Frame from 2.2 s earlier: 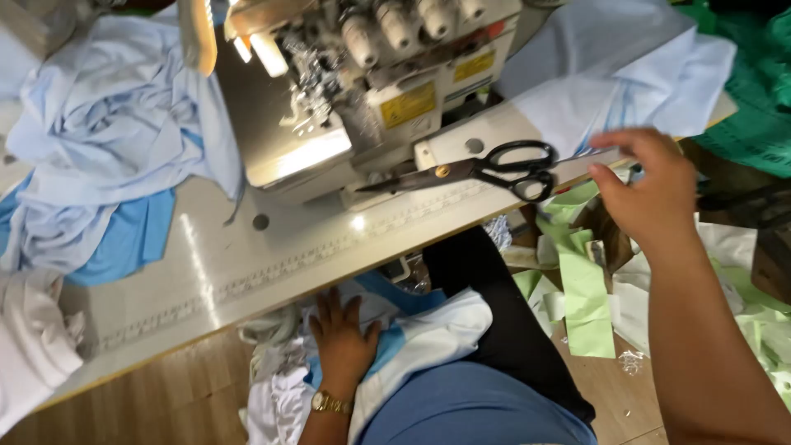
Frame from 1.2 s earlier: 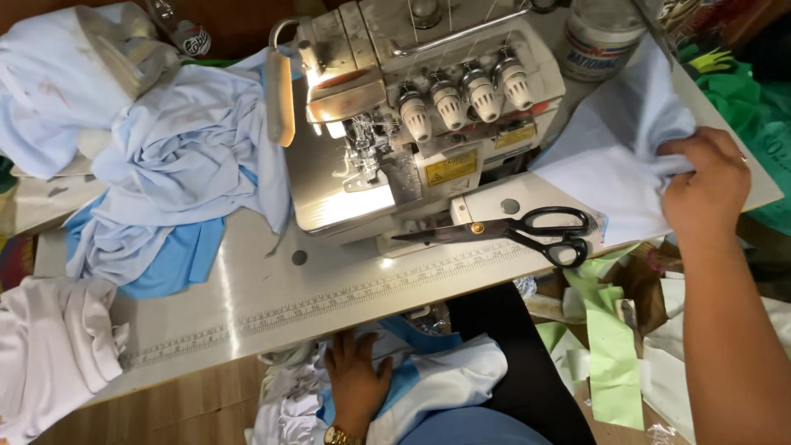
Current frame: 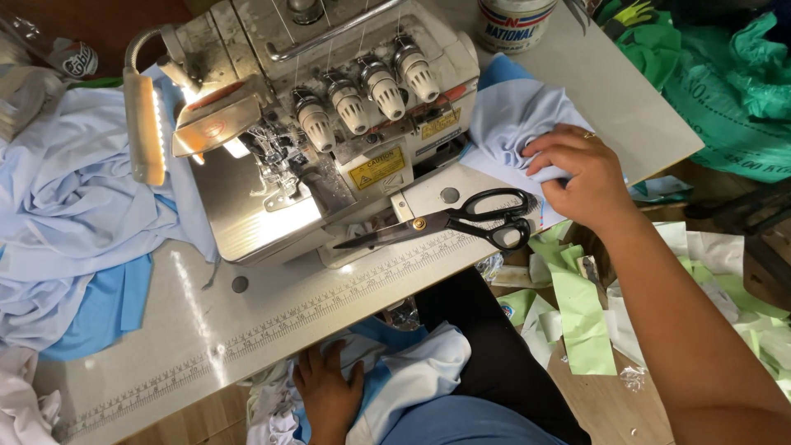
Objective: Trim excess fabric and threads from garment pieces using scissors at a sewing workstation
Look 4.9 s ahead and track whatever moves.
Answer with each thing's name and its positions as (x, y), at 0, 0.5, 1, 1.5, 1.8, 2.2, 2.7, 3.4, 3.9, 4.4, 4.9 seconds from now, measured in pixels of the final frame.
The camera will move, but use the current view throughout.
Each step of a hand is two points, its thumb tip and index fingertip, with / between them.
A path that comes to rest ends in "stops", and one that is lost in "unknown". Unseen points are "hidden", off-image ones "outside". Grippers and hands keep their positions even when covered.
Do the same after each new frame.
blue fabric sleeve piece: (522, 124) (601, 113) (585, 115) (599, 105) (599, 105) (599, 105) (575, 119) (578, 117) (571, 116) (571, 107) (573, 103)
right hand: (553, 173)/(532, 175) (648, 117)/(683, 90) (577, 131)/(576, 118) (543, 203)/(547, 183) (552, 185)/(554, 179) (553, 175)/(555, 172) (597, 102)/(573, 75) (554, 186)/(556, 180) (565, 187)/(562, 186) (581, 167)/(585, 153) (567, 156)/(572, 148)

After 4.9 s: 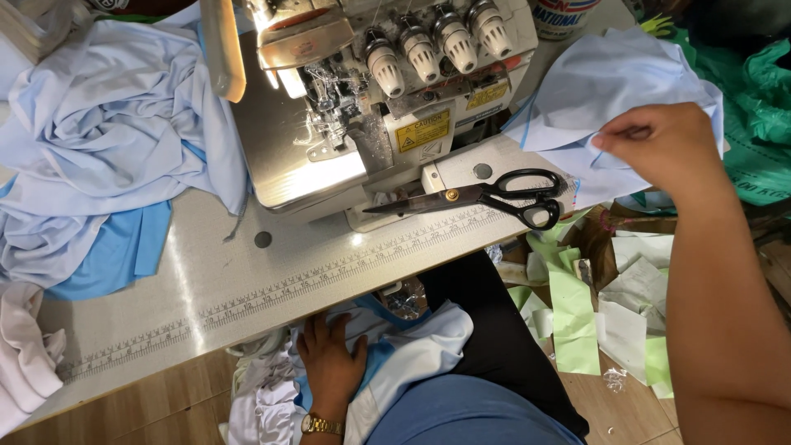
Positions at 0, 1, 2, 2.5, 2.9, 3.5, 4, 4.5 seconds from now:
black tailor scissors: (475, 195) (475, 195) (479, 196) (603, 137) (596, 136) stops
blue fabric sleeve piece: (612, 89) (411, 355) (384, 354) (373, 354) (410, 352) (421, 355) (429, 346) (428, 340)
left hand: (364, 340)/(348, 317) (418, 381)/(424, 387) (344, 368)/(316, 363) (311, 370)/(305, 355) (381, 358)/(371, 349) (399, 375)/(377, 362) (410, 379)/(407, 373) (426, 378)/(405, 358)
right hand: (596, 143)/(602, 135) (448, 349)/(477, 342) (473, 198)/(458, 185) (612, 135)/(580, 128) (470, 329)/(471, 300) (434, 359)/(433, 372) (424, 374)/(430, 380) (432, 363)/(440, 361)

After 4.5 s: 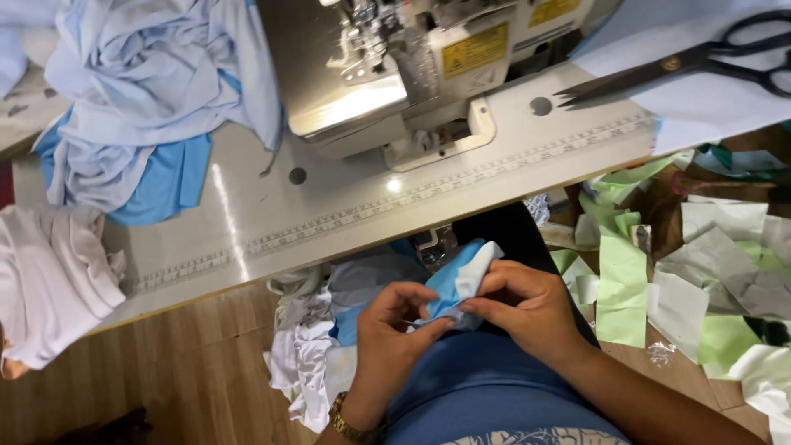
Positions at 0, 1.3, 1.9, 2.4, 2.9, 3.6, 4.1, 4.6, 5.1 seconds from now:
blue fabric sleeve piece: (460, 284) (387, 192) (373, 176) (378, 165) (378, 176) (381, 168) stops
pale blue and blue shirt body: (365, 290) (365, 290) (365, 290) (365, 290) (365, 290) (388, 320) (412, 323) (386, 340) (392, 348)
left hand: (455, 321)/(435, 299) (297, 104)/(334, 85) (289, 149)/(323, 111) (308, 129)/(333, 88) (335, 205)/(330, 207) (383, 307)/(378, 290) (408, 297)/(408, 288) (381, 362)/(395, 308) (396, 434)/(430, 375)
right hand: (462, 305)/(471, 303) (403, 131)/(412, 107) (417, 160)/(417, 148) (422, 142)/(423, 130) (438, 241)/(442, 232) (430, 298)/(436, 289) (443, 374)/(436, 372) (427, 309)/(406, 290) (437, 412)/(423, 400)

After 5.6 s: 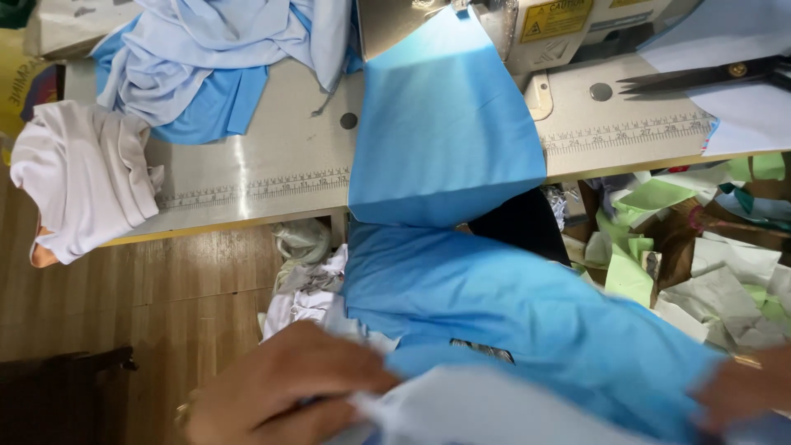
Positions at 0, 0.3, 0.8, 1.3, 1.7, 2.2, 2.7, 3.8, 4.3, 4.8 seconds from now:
pale blue and blue shirt body: (494, 346) (488, 302) (467, 284) (459, 203) (467, 153) (455, 148) (461, 142) (450, 146) (456, 142) (457, 149)
left hand: (367, 409)/(409, 395) (438, 333)/(505, 312) (480, 298)/(452, 288) (413, 90)/(411, 92) (415, 2)/outside (414, 24)/(410, 20) (420, 14)/(410, 13) (422, 10)/(413, 12) stops
right hand: outside/(632, 364) (523, 382)/(528, 341) (490, 280)/(487, 272) (504, 183)/(499, 186) (500, 95)/(508, 70) (480, 140)/(481, 133) (490, 122)/(496, 118) (481, 119)/(485, 117) (487, 107)/(502, 99) (486, 116)/(496, 109)

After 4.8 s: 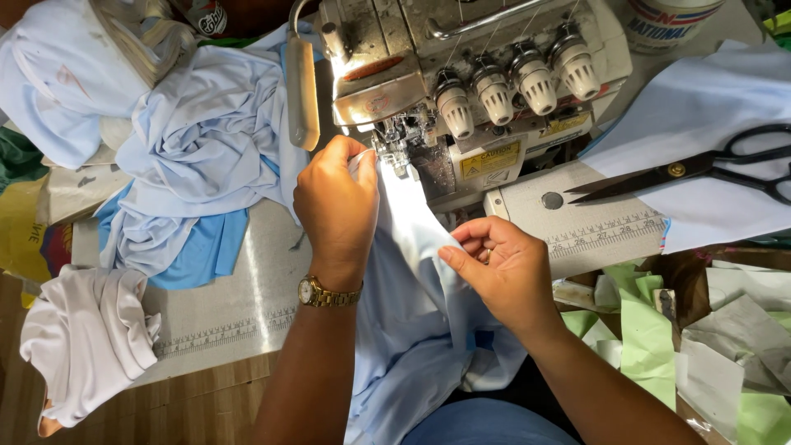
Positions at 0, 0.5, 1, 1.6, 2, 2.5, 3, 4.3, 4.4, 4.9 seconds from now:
blue fabric sleeve piece: (419, 291) (419, 291) (419, 291) (419, 291) (419, 291) (419, 291) (399, 308) (411, 383) (407, 382) (392, 302)
pale blue and blue shirt body: (414, 309) (407, 302) (407, 303) (283, 323) (296, 280) (233, 279) (240, 277) (274, 262) (272, 263) (242, 258)
left hand: (369, 157)/(363, 160) (369, 142)/(358, 147) (411, 432)/(326, 381) (141, 352)/(129, 337) (138, 225)/(90, 193) (304, 303)/(312, 287) (321, 251)/(339, 217) (454, 270)/(452, 260) (448, 267)/(446, 259) (335, 228)/(346, 234)
right hand: (445, 248)/(455, 236) (437, 246)/(447, 234) (483, 404)/(474, 394) (447, 415)/(441, 412) outside/(386, 360) (445, 340)/(455, 295) (421, 343)/(415, 321) (404, 330)/(413, 326) (401, 330)/(410, 326) (387, 340)/(377, 324)

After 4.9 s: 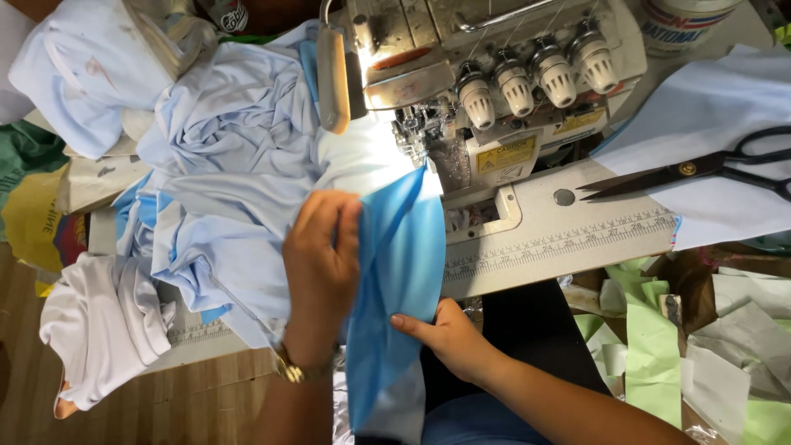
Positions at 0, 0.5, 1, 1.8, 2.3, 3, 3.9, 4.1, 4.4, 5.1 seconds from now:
blue fabric sleeve piece: (402, 278) (407, 367) (430, 271) (403, 271) (395, 367) (409, 275) (410, 338) (414, 305) (403, 275) (411, 343)
pale blue and blue shirt body: (260, 229) (298, 231) (283, 232) (264, 235) (287, 235) (266, 225) (287, 225) (282, 221) (265, 210) (291, 225)
left hand: (349, 203)/(359, 210) (454, 267)/(432, 284) (407, 249)/(418, 244) (359, 239)/(376, 246) (412, 309)/(424, 293) (338, 270)/(339, 258) (412, 278)/(421, 277) (409, 250)/(408, 260) (339, 253)/(339, 253) (414, 305)/(416, 307)
right hand: (394, 321)/(384, 307) (399, 331)/(401, 326) (408, 311)/(423, 310) (381, 350)/(384, 350) (388, 345)/(396, 351) (396, 343)/(394, 316) (395, 354)/(407, 354) (401, 338)/(412, 336) (394, 361)/(393, 339) (390, 358)/(403, 356)

